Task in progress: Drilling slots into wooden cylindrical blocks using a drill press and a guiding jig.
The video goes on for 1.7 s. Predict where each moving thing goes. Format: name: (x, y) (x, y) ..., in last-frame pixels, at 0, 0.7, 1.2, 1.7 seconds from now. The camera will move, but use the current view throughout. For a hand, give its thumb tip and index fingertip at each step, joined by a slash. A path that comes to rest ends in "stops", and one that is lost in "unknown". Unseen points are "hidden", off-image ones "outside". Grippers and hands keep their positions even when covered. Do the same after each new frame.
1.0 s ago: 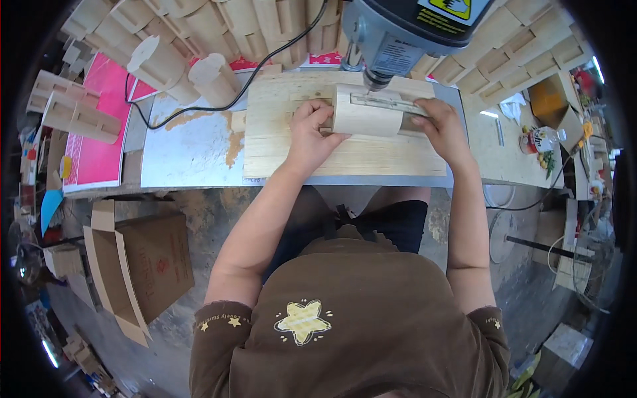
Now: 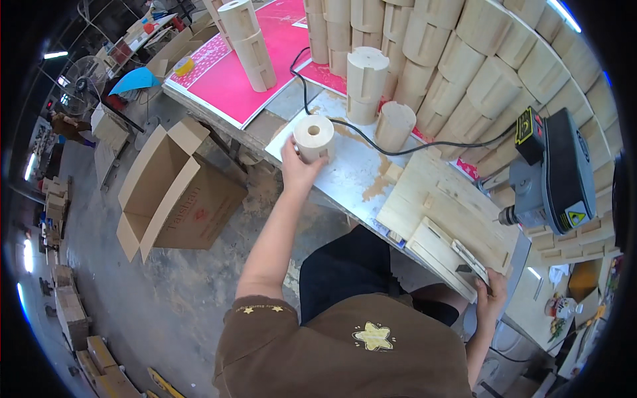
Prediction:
slotted wooden cylinder block: (314, 138) outside outside outside
left hand: (325, 157)/(295, 132) outside outside outside

